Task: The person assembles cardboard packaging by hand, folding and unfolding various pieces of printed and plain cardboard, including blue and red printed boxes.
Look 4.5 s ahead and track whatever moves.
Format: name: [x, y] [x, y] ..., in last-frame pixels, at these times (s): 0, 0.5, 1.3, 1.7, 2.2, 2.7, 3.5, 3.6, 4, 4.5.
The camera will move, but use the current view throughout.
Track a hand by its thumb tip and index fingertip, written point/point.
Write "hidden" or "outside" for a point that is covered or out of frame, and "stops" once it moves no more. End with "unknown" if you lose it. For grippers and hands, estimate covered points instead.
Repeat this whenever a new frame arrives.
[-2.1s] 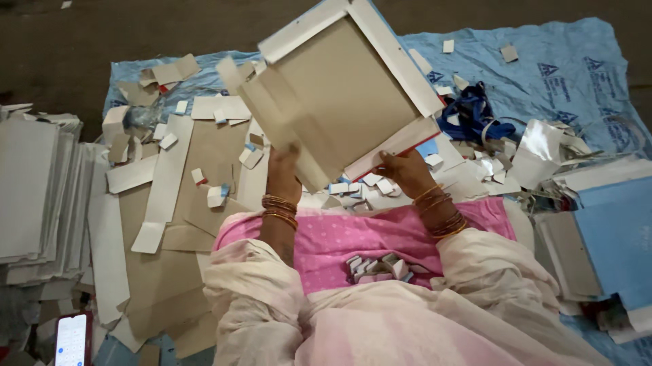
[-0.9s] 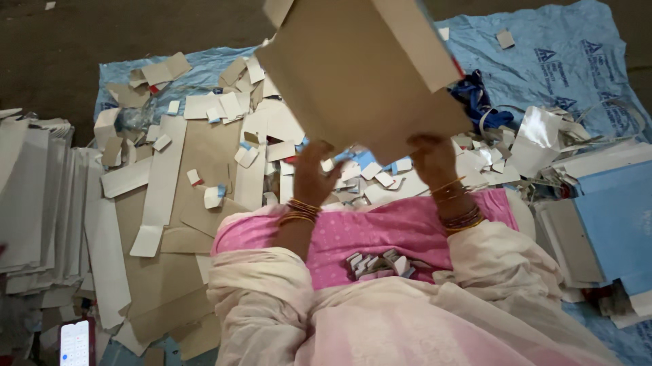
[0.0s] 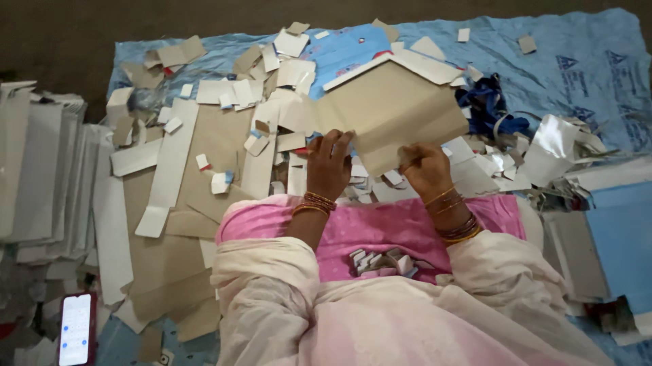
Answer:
blue and red Kid Cub box with baby picture: [392, 110] [430, 67] [392, 71] [352, 101] [378, 102] [367, 111] [380, 108] [401, 74] [387, 67] [370, 67]
left hand: [349, 159]/[353, 133] [364, 167]/[360, 163] [364, 179]/[373, 174] [314, 144]/[316, 121] [328, 153]/[318, 126] [303, 137]/[302, 123] [293, 133]/[282, 129] [288, 131]/[283, 126] [336, 149]/[326, 131] [314, 140]/[287, 121]
right hand: [416, 142]/[416, 142] [438, 129]/[440, 124] [423, 134]/[428, 124] [396, 172]/[373, 158] [444, 127]/[431, 120] [448, 126]/[449, 110] [455, 128]/[459, 115] [465, 124]/[469, 110] [435, 130]/[436, 118] [410, 145]/[416, 128]

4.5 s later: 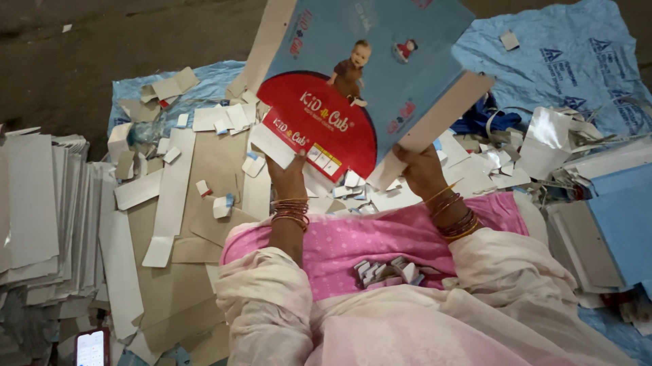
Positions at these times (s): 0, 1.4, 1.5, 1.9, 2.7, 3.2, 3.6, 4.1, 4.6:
blue and red Kid Cub box with baby picture: [351, 76] [364, 127] [361, 127] [369, 57] [336, 83] [339, 91] [363, 114] [357, 110] [610, 93]
left hand: [305, 151]/[278, 135] [284, 160]/[273, 144] [279, 154]/[266, 139] [267, 143]/[273, 132] [317, 160]/[303, 144] [312, 162]/[303, 148] [316, 170]/[310, 153] [314, 167]/[306, 152] [303, 154]/[303, 142]
right hand: [398, 147]/[402, 130] [469, 131]/[467, 114] [458, 135]/[461, 117] [443, 129]/[453, 103] [423, 136]/[434, 122] [424, 147]/[423, 126] [437, 153]/[429, 151] [427, 157]/[430, 160] [587, 174]/[581, 175]

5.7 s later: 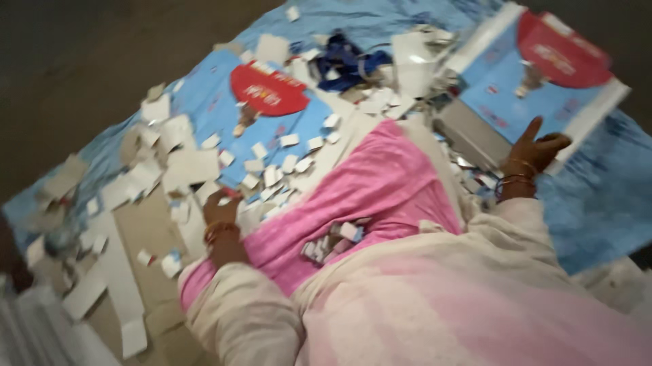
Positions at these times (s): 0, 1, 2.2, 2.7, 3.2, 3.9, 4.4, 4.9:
blue and red Kid Cub box with baby picture: [535, 79] [480, 105] stops
blue and red Kid Cub box with baby picture: [248, 114] [235, 117] [245, 143] [218, 119] [221, 119] [234, 105] [227, 145] [227, 159]
left hand: [239, 195]/[229, 193] [249, 194]/[222, 186] [223, 180]/[207, 168] [236, 175]/[185, 170] [218, 173]/[188, 167] [193, 180]/[188, 167] [158, 188]/[164, 195] [145, 191]/[149, 197]
right hand: [536, 110]/[556, 129] [283, 107]/[299, 79] [296, 139]/[308, 115] [286, 136]/[285, 111] [297, 117]/[293, 116] [334, 71]/[324, 69] [312, 102]/[306, 93] [303, 123]/[296, 105]

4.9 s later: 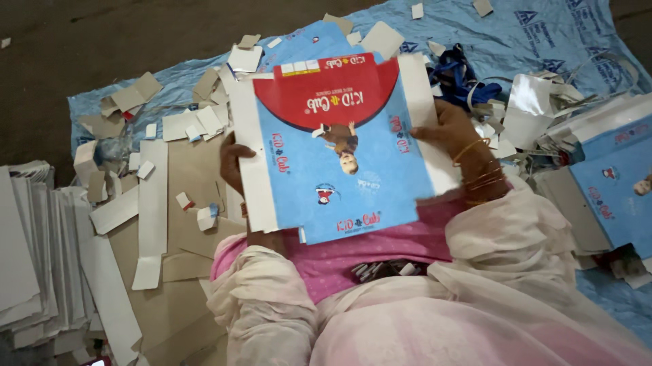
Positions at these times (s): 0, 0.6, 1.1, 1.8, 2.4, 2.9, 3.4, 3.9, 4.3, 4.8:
blue and red Kid Cub box with baby picture: [340, 142] [356, 84] [361, 77] [370, 72] [386, 52] [347, 67] [366, 58] [392, 41] [353, 54] [360, 135]
left hand: [250, 145]/[249, 152] [271, 143]/[273, 136] [287, 146]/[287, 140] [295, 144]/[301, 150] [333, 169]/[324, 141] [305, 149]/[294, 141] [351, 162]/[344, 162] [352, 170]/[346, 156] [301, 143]/[285, 134] [270, 165]/[258, 143]
right hand: [414, 130]/[411, 110] [431, 104]/[437, 87] [429, 102]/[432, 92] [442, 93]/[442, 92] [437, 100]/[431, 91] [405, 112]/[408, 105] [414, 110]/[418, 108] [419, 105]/[419, 96] [411, 107]/[412, 100] [461, 109]/[445, 97]

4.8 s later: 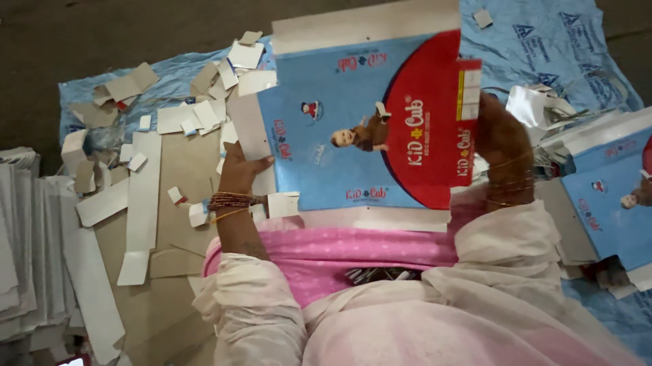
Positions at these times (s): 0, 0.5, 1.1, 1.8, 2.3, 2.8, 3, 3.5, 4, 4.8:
blue and red Kid Cub box with baby picture: [367, 134] [348, 125] [357, 85] [331, 67] [330, 51] [332, 53] [335, 54] [334, 56] [340, 69] outside
left hand: [272, 158]/[261, 135] [258, 149]/[245, 130] [223, 132]/[219, 123] [353, 157]/[358, 164] [332, 148]/[331, 151] [303, 143]/[303, 150] [306, 149]/[304, 146] [309, 148]/[309, 149] [328, 167]/[322, 159] [307, 156]/[297, 142]
right hand: [470, 115]/[454, 103] [446, 115]/[438, 97] [453, 107]/[453, 93] [401, 128]/[409, 110] [390, 134]/[395, 115] [416, 116]/[403, 103] [405, 120]/[410, 127] [388, 134]/[396, 132] [381, 141]/[391, 143] [645, 162]/outside

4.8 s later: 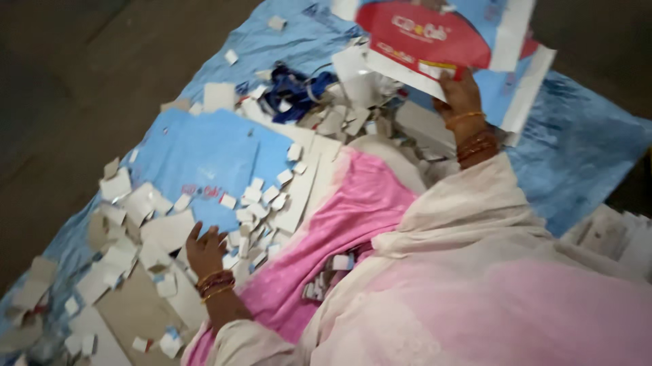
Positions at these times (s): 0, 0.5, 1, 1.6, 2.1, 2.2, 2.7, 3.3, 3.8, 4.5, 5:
blue and red Kid Cub box with baby picture: [438, 12] [469, 77] [460, 81] [443, 91] [443, 91] [443, 91] [452, 70] [452, 72] [442, 97] stops
plain blue box with small Kid Cub logo: [204, 168] [204, 168] [204, 168] [204, 168] [204, 168] [204, 168] [204, 168] [204, 168] [204, 168] [206, 157] [241, 177]
left hand: [215, 230]/[200, 224] [218, 228]/[205, 225] [218, 231]/[203, 229] [234, 242]/[215, 234] [234, 242]/[217, 233] [232, 240]/[214, 231] [228, 235]/[209, 227] [230, 233]/[210, 225] [230, 236]/[212, 230] [231, 234]/[216, 230] [210, 221]/[189, 222]
right hand: [441, 73]/[445, 65] [468, 126]/[474, 129] [456, 114]/[472, 121] [243, 154]/[247, 136] [296, 122]/[300, 96] [329, 126]/[334, 97] [441, 139]/[441, 119] [417, 148]/[427, 113] [263, 136]/[267, 122] [244, 138]/[256, 131] [278, 160]/[284, 146]

